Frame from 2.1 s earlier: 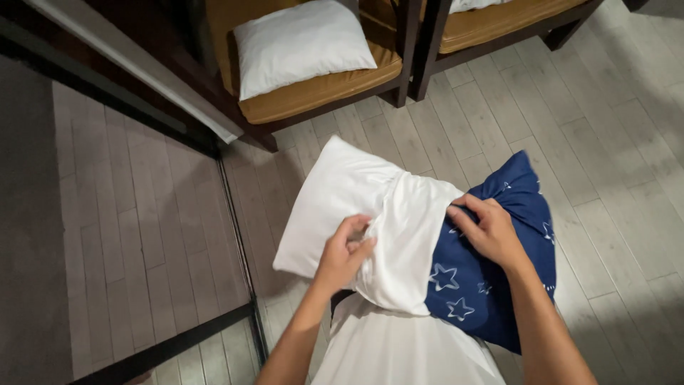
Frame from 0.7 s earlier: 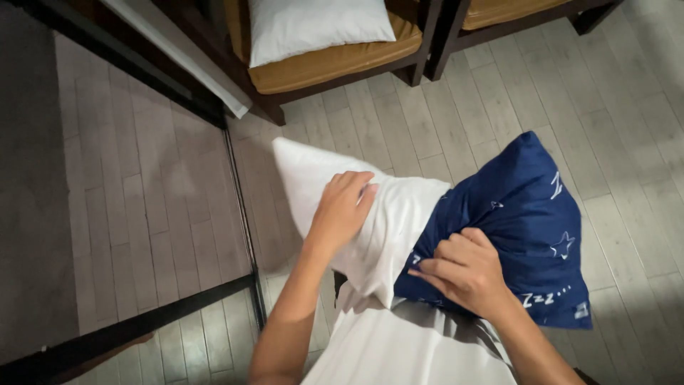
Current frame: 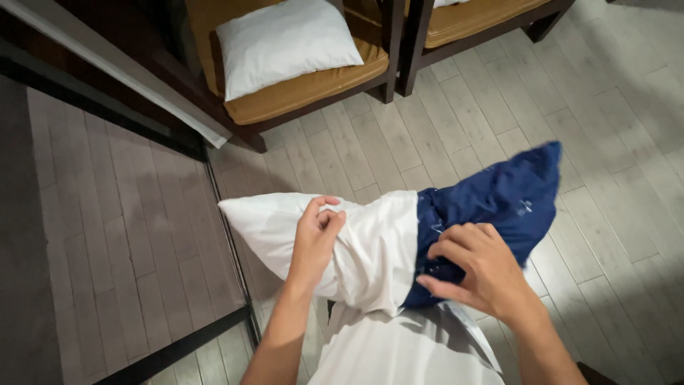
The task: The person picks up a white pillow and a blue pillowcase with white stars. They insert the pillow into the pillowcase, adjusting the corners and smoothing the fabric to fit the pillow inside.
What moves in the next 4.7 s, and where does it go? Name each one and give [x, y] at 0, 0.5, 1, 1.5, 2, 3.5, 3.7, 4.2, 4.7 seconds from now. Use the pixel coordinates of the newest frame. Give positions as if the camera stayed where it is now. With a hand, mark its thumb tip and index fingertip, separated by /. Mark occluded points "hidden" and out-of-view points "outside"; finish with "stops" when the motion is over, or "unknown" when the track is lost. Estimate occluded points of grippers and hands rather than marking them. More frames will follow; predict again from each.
white pillowcase: [333, 244] [316, 226] [327, 219] [340, 239] [340, 228] [352, 241] [359, 239] [354, 253] [367, 225]
blue pillow with white stars: [483, 219] [478, 246] [483, 263] [488, 260] [486, 243] [499, 253] [508, 251] [491, 254] [508, 258]
left hand: [343, 218]/[342, 205] [356, 234]/[347, 228] [352, 244]/[330, 232] [363, 246]/[348, 254] [345, 234]/[351, 217] [360, 236]/[365, 212] [370, 248]/[377, 229] [406, 306]/[395, 288] [334, 260]/[323, 247]
right hand: [421, 281]/[433, 260] [413, 269]/[416, 223] [421, 252]/[418, 240] [407, 297]/[396, 266] [444, 266]/[436, 257] [443, 281]/[455, 281] [452, 281]/[463, 287] [468, 201]/[463, 195] [463, 179]/[469, 193]

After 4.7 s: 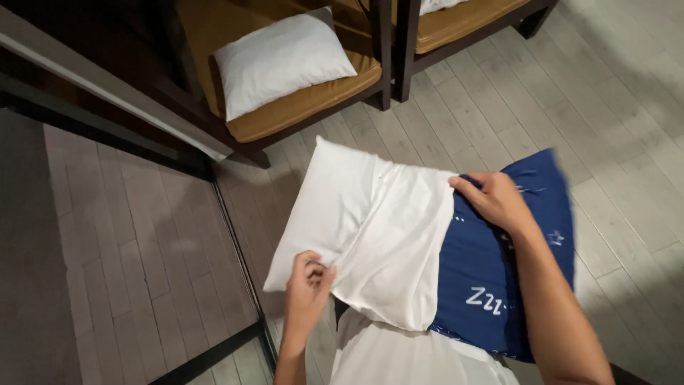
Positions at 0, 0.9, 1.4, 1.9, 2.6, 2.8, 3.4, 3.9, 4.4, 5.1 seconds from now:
white pillowcase: [363, 233] [339, 245] [339, 258] [338, 241] [349, 238] [349, 241] [353, 249] [356, 228] [361, 198] [359, 247]
blue pillow with white stars: [504, 257] [494, 252] [494, 235] [463, 239] [472, 242] [475, 245] [470, 245] [493, 248] [506, 251] [507, 227]
left hand: [334, 270]/[322, 257] [354, 217]/[341, 204] [314, 218]/[330, 218] [362, 267]/[366, 254] [359, 270]/[357, 256] [345, 264]/[345, 249] [369, 308]/[362, 314] [333, 290]/[336, 271] [300, 221]/[304, 225] [353, 230]/[352, 240]
right hand: [453, 183]/[461, 196] [401, 286]/[408, 274] [425, 275]/[426, 260] [424, 263]/[418, 250] [436, 274]/[427, 251] [440, 272]/[439, 249] [457, 197]/[449, 189] [441, 185]/[445, 194] [453, 220]/[470, 212] [404, 274]/[421, 259]

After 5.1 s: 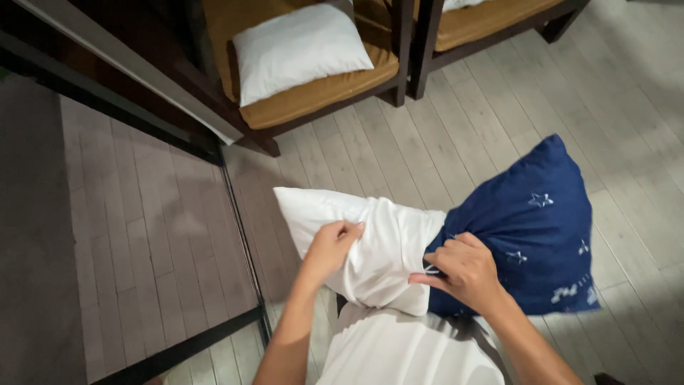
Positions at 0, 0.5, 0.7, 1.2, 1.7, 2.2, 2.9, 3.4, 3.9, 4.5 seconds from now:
white pillowcase: [366, 246] [348, 245] [346, 241] [338, 262] [345, 227] [366, 238] [395, 245] [388, 180] [355, 228] [339, 258]
blue pillow with white stars: [518, 235] [493, 215] [482, 253] [475, 244] [473, 228] [507, 249] [519, 291] [543, 238] [523, 254] [505, 252]
left hand: [361, 228]/[359, 238] [315, 256]/[320, 257] [344, 251]/[328, 246] [353, 236]/[338, 238] [349, 241]/[354, 229] [333, 253]/[345, 231] [361, 296]/[364, 285] [364, 236]/[347, 220] [315, 206]/[307, 202] [349, 208]/[325, 238]
right hand: [410, 275]/[428, 261] [432, 271]/[448, 255] [396, 303]/[410, 293] [401, 302]/[413, 287] [412, 256]/[413, 261] [453, 285]/[465, 272] [472, 192]/[468, 203] [491, 188]/[496, 179] [429, 275]/[438, 227] [407, 289]/[400, 258]

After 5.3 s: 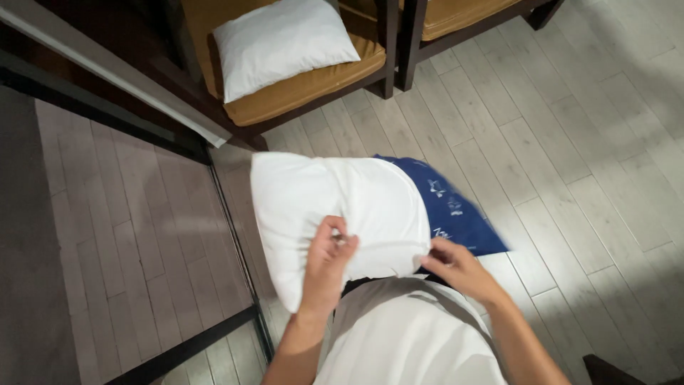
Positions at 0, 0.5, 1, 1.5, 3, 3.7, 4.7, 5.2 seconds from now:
white pillowcase: [337, 219] [359, 250] [373, 248] [375, 244] [353, 245] [320, 244] [371, 245] [387, 240]
blue pillow with white stars: [449, 212] [495, 243] [488, 249] [501, 269] [520, 247] [445, 238] [494, 232] [555, 280]
left hand: [349, 235]/[339, 231] [317, 248]/[305, 249] [367, 294]/[350, 291] [333, 287]/[334, 273] [318, 205]/[319, 205] [322, 254]/[332, 250] [367, 297]/[356, 297] [359, 241]/[352, 228]
right hand: [424, 262]/[420, 253] [447, 270]/[440, 250] [489, 232]/[491, 242] [455, 182]/[453, 197] [417, 283]/[431, 281] [422, 250]/[417, 247] [465, 228]/[463, 217] [453, 259]/[450, 252]

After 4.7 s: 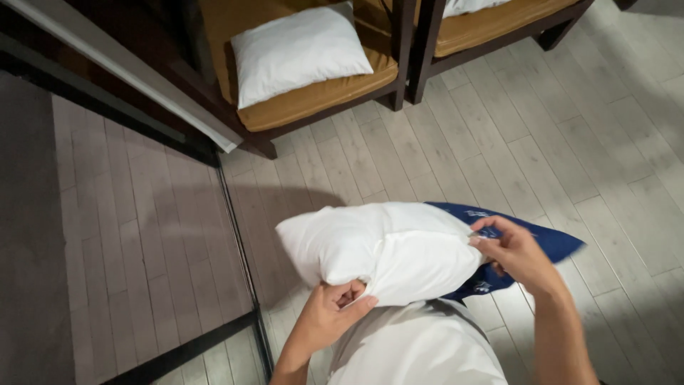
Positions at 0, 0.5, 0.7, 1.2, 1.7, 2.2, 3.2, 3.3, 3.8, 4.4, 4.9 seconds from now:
white pillowcase: [379, 253] [396, 249] [390, 260] [393, 244] [381, 241] [392, 236] [377, 237] [375, 242] [379, 247] [370, 249] [362, 260]
blue pillow with white stars: [502, 246] [563, 295] [566, 295] [520, 238] [471, 236] [488, 215] [533, 232] [538, 230] [541, 251] [519, 259] [526, 261]
left hand: [374, 304]/[363, 304] [368, 248]/[363, 235] [377, 228]/[358, 244] [356, 257]/[362, 233] [397, 342]/[378, 336] [381, 360]/[373, 335] [331, 250]/[320, 243] [344, 240]/[336, 230] [356, 225]/[346, 231] [308, 228]/[313, 226] [336, 224]/[318, 234]
right hand: [473, 241]/[471, 229] [460, 271]/[458, 263] [448, 288]/[446, 286] [467, 300]/[474, 268] [450, 231]/[448, 223] [485, 181]/[470, 174] [439, 254]/[451, 222] [431, 258]/[440, 229] [416, 271]/[418, 248] [437, 285]/[444, 231] [421, 291]/[417, 266]

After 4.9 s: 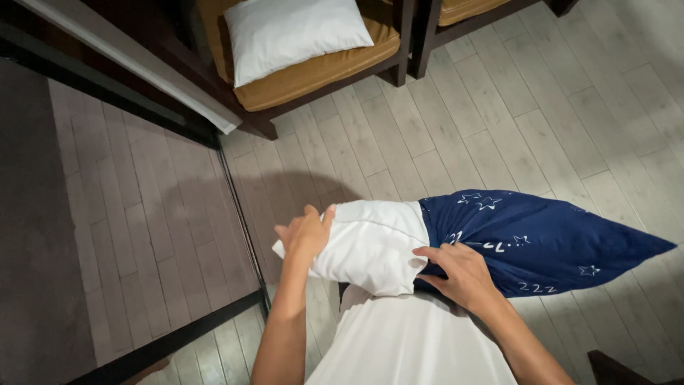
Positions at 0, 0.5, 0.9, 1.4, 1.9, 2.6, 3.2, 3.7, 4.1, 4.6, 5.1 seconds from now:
white pillowcase: [361, 246] [360, 228] [358, 238] [370, 241] [378, 233] [375, 206] [360, 227] [332, 233] [363, 242] [391, 246] [388, 234]
blue pillow with white stars: [529, 244] [475, 221] [446, 213] [456, 210] [460, 216] [544, 176] [504, 205] [482, 221] [497, 231] [516, 267] [544, 257]
left hand: [334, 210]/[316, 220] [302, 211]/[302, 212] [337, 246]/[325, 244] [347, 269]/[328, 271] [370, 317]/[348, 314] [348, 204]/[336, 190] [297, 189]/[302, 191] [273, 192]/[267, 190] [337, 204]/[325, 207] [381, 281]/[366, 276] [315, 215]/[311, 209]
right hand: [422, 276]/[417, 251] [438, 275]/[436, 247] [452, 240]/[443, 247] [457, 259]/[461, 241] [422, 157]/[412, 155] [438, 213]/[442, 211] [440, 238]/[443, 234] [408, 264]/[405, 260] [435, 272]/[435, 266] [457, 206]/[451, 211] [479, 199]/[486, 221]

